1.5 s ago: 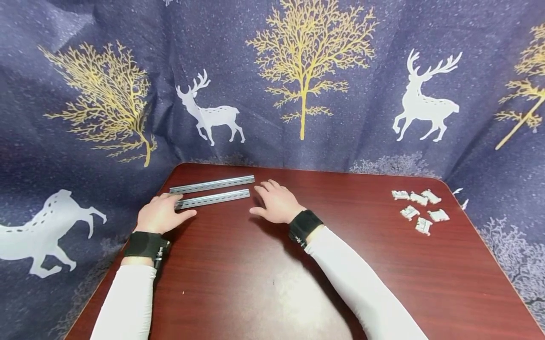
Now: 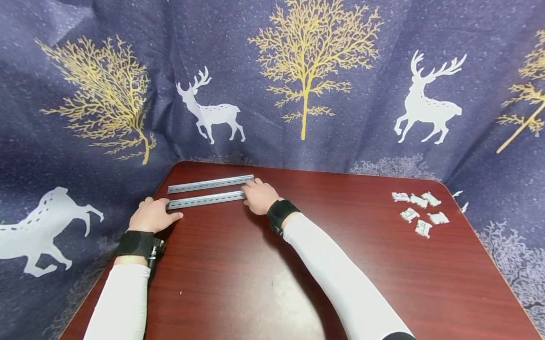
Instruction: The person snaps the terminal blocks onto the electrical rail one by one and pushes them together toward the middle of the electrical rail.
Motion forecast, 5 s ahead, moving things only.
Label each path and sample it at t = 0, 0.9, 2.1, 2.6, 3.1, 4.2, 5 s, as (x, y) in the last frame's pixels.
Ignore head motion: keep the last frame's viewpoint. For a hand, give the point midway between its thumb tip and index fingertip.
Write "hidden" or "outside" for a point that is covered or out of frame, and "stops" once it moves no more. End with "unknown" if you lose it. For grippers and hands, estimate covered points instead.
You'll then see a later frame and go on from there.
slotted metal DIN rail: (209, 199) (210, 203) (250, 205) (275, 209) (288, 210) (292, 222) (292, 227)
left hand: (171, 208) (175, 208) (214, 210) (237, 211) (250, 209) (255, 224) (254, 230)
right hand: (242, 197) (250, 203) (291, 206) (315, 212) (329, 216) (334, 228) (336, 235)

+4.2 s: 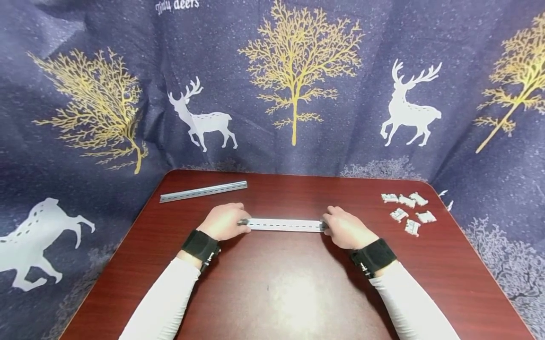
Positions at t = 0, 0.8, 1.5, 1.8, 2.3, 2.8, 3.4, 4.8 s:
slotted metal DIN rail: (284, 225) (285, 230) (287, 239) stops
left hand: (249, 229) (248, 235) (245, 241) stops
right hand: (326, 230) (328, 236) (330, 243) (330, 244) (330, 238) (361, 212) (394, 215) (413, 235)

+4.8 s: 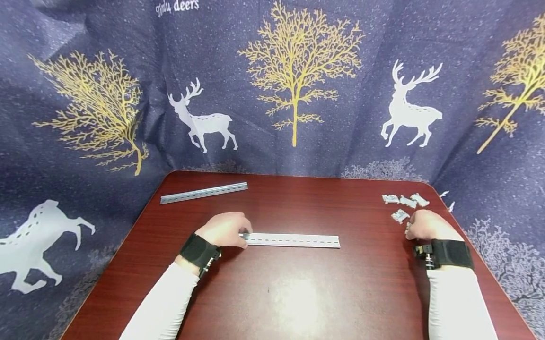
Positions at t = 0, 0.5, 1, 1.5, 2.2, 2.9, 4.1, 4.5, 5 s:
gray plastic terminal block: (410, 227) (397, 216) (374, 206) (352, 206) (321, 217) (294, 220) (279, 227) stops
left hand: (245, 243) (245, 243) (245, 242) (245, 243) (245, 243) (261, 221) (274, 233) stops
right hand: (414, 236) (394, 221) (371, 207) (349, 207) (319, 220) (291, 222) (276, 229) stops

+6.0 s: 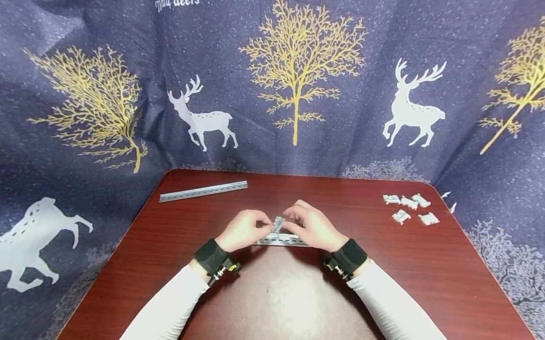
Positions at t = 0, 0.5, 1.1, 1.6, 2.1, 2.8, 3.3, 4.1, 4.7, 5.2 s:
gray plastic terminal block: (278, 225) (278, 225) (279, 224) (280, 225) (279, 222) (281, 223) (279, 215) (283, 219) (290, 215) (293, 217)
left hand: (272, 229) (272, 229) (273, 229) (275, 231) (272, 224) (271, 231) (270, 223) (275, 227) (266, 241) (260, 243)
right hand: (283, 221) (280, 221) (281, 222) (282, 225) (283, 220) (283, 218) (285, 213) (283, 219) (290, 215) (292, 217)

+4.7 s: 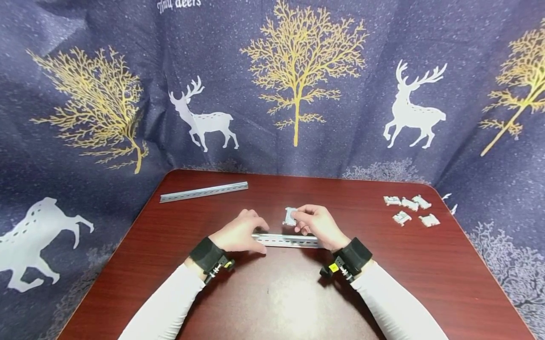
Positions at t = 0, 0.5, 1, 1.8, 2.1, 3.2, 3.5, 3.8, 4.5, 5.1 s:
gray plastic terminal block: (290, 216) (293, 218) (294, 221) (293, 231) (292, 233) stops
right hand: (290, 216) (293, 218) (294, 220) (292, 229) (297, 232) (294, 235) (293, 235) stops

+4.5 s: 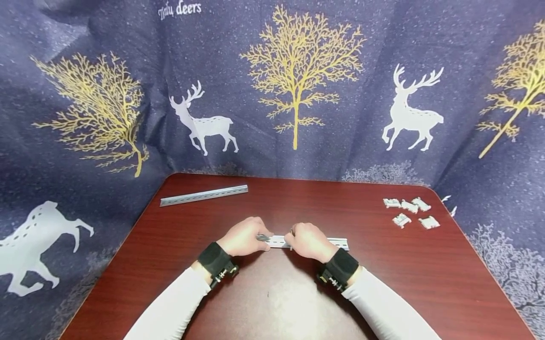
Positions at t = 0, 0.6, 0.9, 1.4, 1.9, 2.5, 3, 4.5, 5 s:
right hand: (292, 239) (291, 242) (291, 243) (290, 241) (291, 241) (303, 223) (326, 208) (397, 205) (399, 209)

